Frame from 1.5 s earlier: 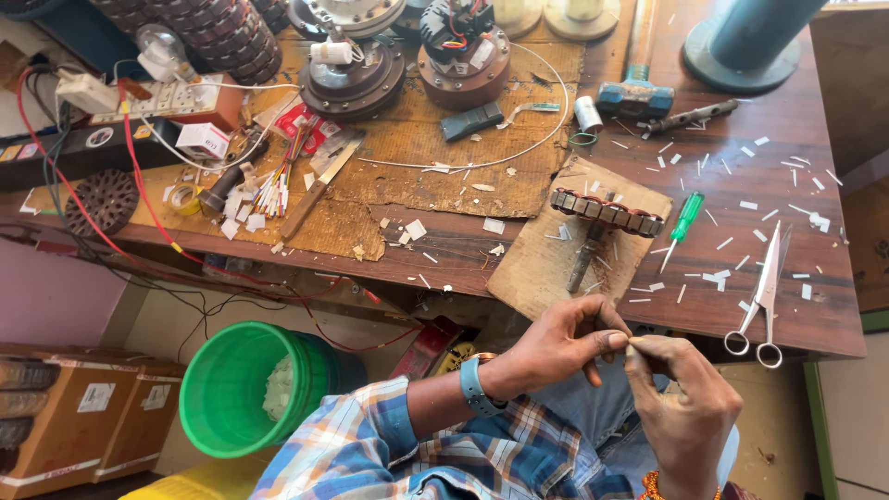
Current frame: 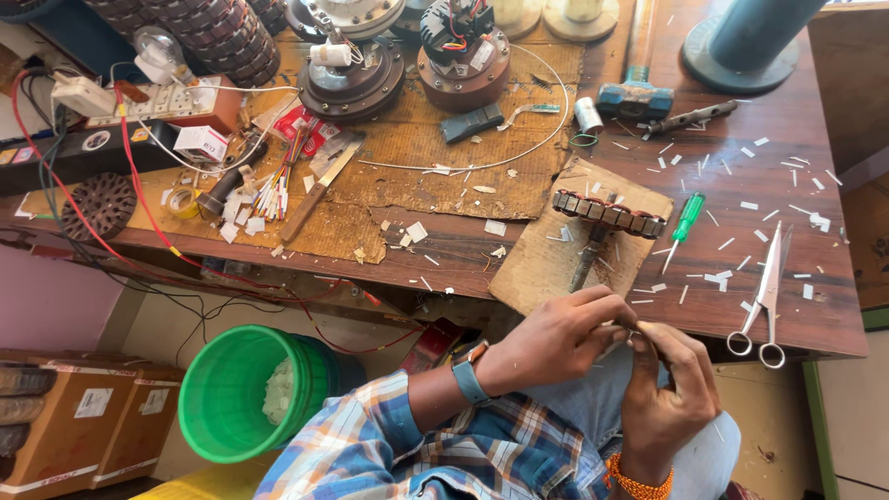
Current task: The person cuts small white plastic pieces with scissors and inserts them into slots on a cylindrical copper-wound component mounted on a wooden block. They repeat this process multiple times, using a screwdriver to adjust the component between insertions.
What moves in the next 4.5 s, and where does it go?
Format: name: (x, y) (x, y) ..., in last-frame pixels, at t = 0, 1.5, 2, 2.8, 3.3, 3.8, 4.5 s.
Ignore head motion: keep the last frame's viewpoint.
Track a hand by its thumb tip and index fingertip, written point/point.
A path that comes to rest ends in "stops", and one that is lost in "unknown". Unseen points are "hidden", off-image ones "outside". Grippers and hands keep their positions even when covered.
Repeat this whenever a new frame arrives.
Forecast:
left hand: (617, 337)/(629, 323) (606, 365)/(612, 357) (594, 396)/(609, 375) (563, 263)/(599, 233) (547, 254)/(589, 236) (538, 253)/(592, 239) (531, 252)/(588, 238)
right hand: (640, 331)/(649, 329) (623, 359)/(634, 355) (620, 390)/(621, 387) (621, 395)/(620, 398) (623, 402)/(622, 404) stops

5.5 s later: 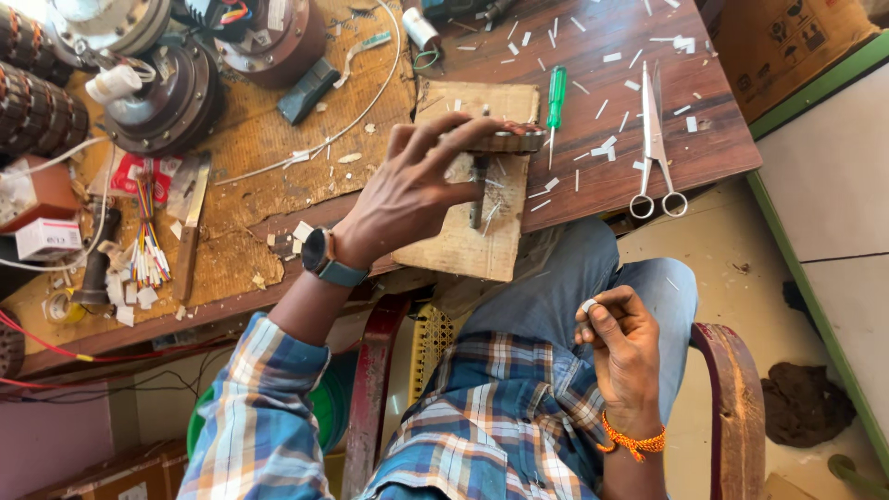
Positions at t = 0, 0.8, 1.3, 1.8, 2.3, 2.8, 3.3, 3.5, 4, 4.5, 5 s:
copper-wound stator on shaft: (493, 140) (473, 152) (471, 176) (466, 167) (480, 169) (489, 166) (477, 167) (476, 174) (502, 166) (516, 166) (514, 163)
small folded white plastic piece: (588, 306) (624, 291) (511, 192) (488, 193) (515, 165) (524, 163) (525, 164) (515, 175) (515, 171) (523, 173) hidden
left hand: (454, 186)/(479, 190) (478, 165)/(424, 67) (483, 196)/(479, 141) (481, 186)/(483, 135) (504, 182)/(502, 135) (515, 181)/(514, 132) (507, 186)/(494, 99) (492, 176)/(505, 123) (514, 180)/(513, 146) (531, 181)/(516, 158) (528, 185)/(510, 158)
right hand: (596, 307)/(597, 305) (629, 294)/(632, 283) (520, 188)/(530, 187) (498, 185)/(501, 183) (528, 163)/(527, 161) (533, 160)/(535, 153) (534, 163)/(536, 153) (525, 175)/(527, 165) (527, 178)/(524, 163) (542, 185)/(528, 166) (549, 178)/(530, 165)

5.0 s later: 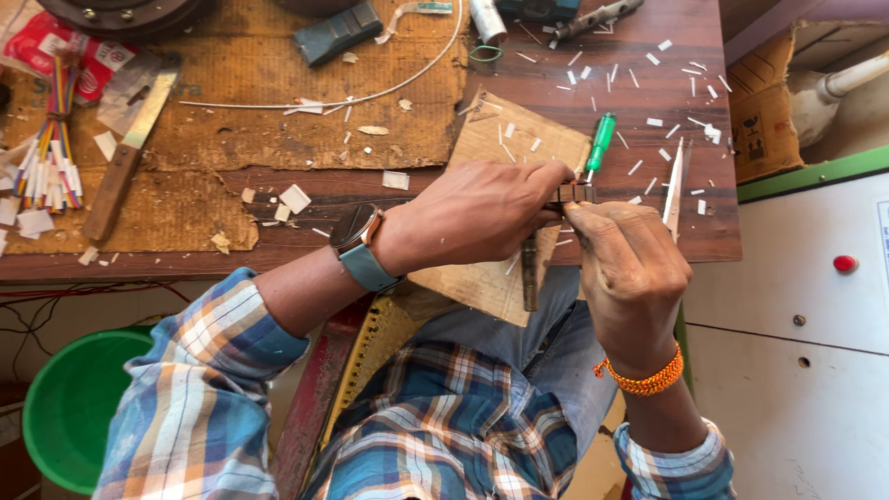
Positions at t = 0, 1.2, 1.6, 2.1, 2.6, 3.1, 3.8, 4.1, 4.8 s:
copper-wound stator on shaft: (558, 197) (523, 225) (520, 239) (527, 248) (520, 236) (534, 178) (532, 172) (531, 174) (516, 166)
left hand: (558, 221)/(546, 188) (529, 240)/(515, 197) (526, 251)/(506, 216) (521, 259)/(513, 216) (484, 239)/(505, 201) (511, 190)/(538, 154) (504, 193)/(544, 153) (514, 192)/(545, 148) (376, 238)/(350, 194)
right hand: (582, 222)/(577, 206) (524, 240)/(540, 195) (517, 249)/(535, 213) (526, 260)/(542, 222) (542, 258)/(571, 216) (559, 233)/(571, 213) (553, 212)/(539, 194) (548, 196)/(541, 190) (620, 250)/(603, 230)

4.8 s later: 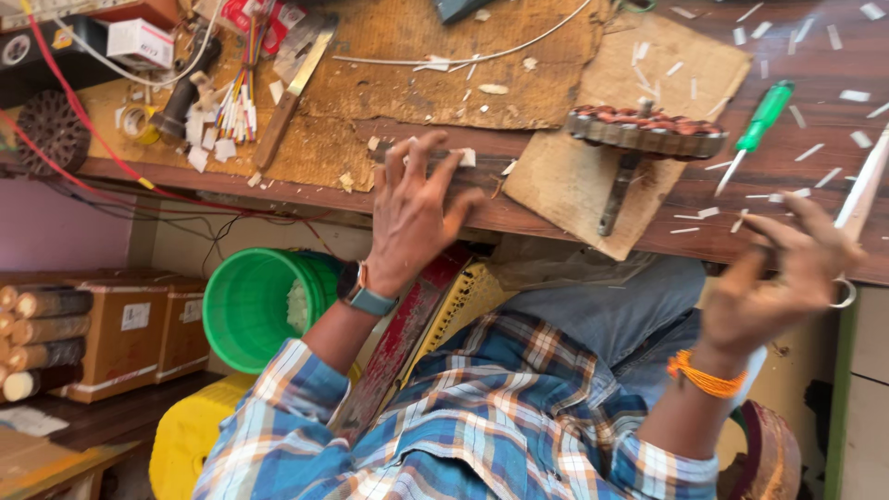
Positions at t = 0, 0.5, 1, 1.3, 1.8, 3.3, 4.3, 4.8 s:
steel scissors: (861, 201) (861, 201) (861, 201) (848, 215) (879, 244) (734, 401) (771, 443) (753, 365)
square white plastic piece: (411, 149) (411, 149) (424, 148) (431, 147) hidden hidden hidden (680, 329)
rectangular white plastic piece: (465, 157) (461, 207) (441, 148) (445, 156) stops
left hand: (480, 201)/(463, 155) (455, 203)/(455, 187) (434, 127)/(417, 103) (436, 146)/(422, 107) (464, 138)/(460, 125) (607, 362)/(610, 347) (644, 350)/(676, 346) (655, 321)/(672, 306)
right hand: (764, 253)/(745, 226) (838, 281)/(813, 268) (852, 284)/(840, 302) (813, 287)/(833, 291) (800, 302)/(876, 267) (615, 327)/(642, 310) (657, 338)/(670, 353) (623, 378)/(631, 352)

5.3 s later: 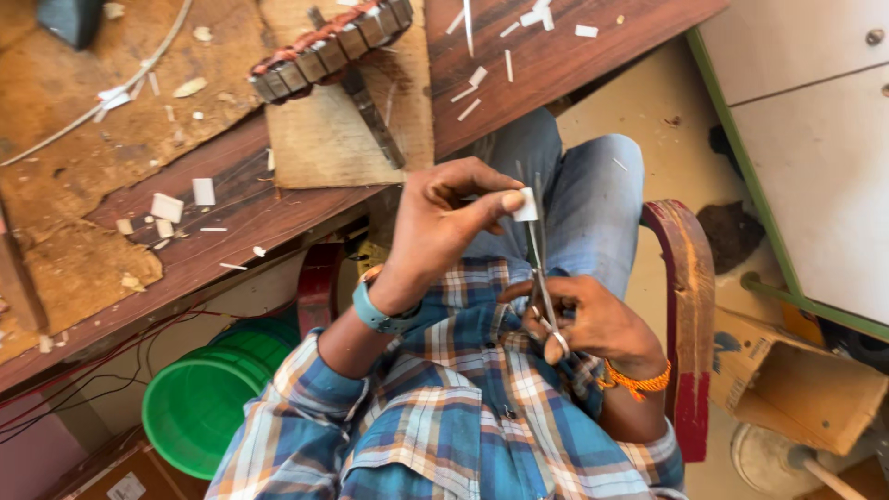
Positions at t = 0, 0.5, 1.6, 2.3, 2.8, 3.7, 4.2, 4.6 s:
steel scissors: (539, 271) (545, 265) (631, 175) (628, 224) (630, 199) (502, 247) (502, 243) (571, 198)
square white plastic piece: (524, 204) (515, 207) (522, 234) (538, 239) (517, 222) (473, 187) (469, 181) (443, 145)
left hand: (516, 197)/(519, 192) (513, 199)/(512, 196) (521, 240)/(518, 198) (543, 250)/(546, 237) (499, 246)/(516, 221) (464, 179)/(469, 173) (460, 173)/(466, 170) (429, 155)/(432, 145)
right hand: (552, 365)/(511, 303) (549, 360)/(520, 308) (544, 217)/(555, 180) (546, 228)/(556, 205) (523, 229)/(542, 216) (500, 337)/(477, 283) (504, 331)/(485, 284) (543, 294)/(520, 255)

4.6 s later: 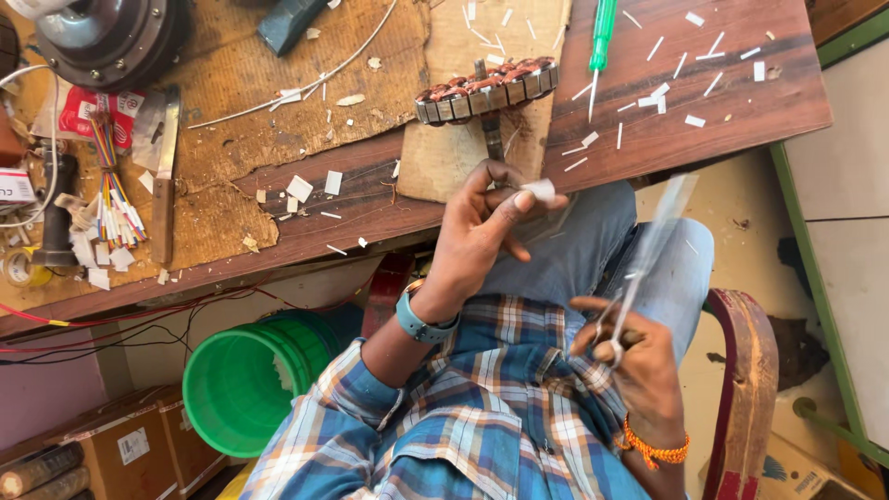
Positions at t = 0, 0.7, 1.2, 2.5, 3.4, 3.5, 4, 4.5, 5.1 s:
steel scissors: (640, 267) (572, 292) (625, 294) (559, 296) (775, 81) (720, 80) (668, 96) stops
square white plastic piece: (539, 190) (564, 230) (550, 210) (555, 232) (548, 255) (551, 261) (549, 242) (560, 259) hidden
left hand: (526, 195)/(528, 189) (551, 229)/(556, 223) (536, 211)/(539, 205) (547, 229)/(550, 228) (535, 257)/(543, 251) (541, 262)/(547, 254) (537, 244)/(532, 237) (548, 258)/(553, 250) (524, 254)/(524, 250)
right hand: (596, 350)/(576, 309) (552, 388)/(542, 332) (574, 366)/(574, 337) (539, 371)/(537, 329) (759, 163)/(813, 130) (756, 146)/(784, 132) (557, 235)/(560, 221) (563, 263)/(572, 256) (538, 255)/(551, 245)

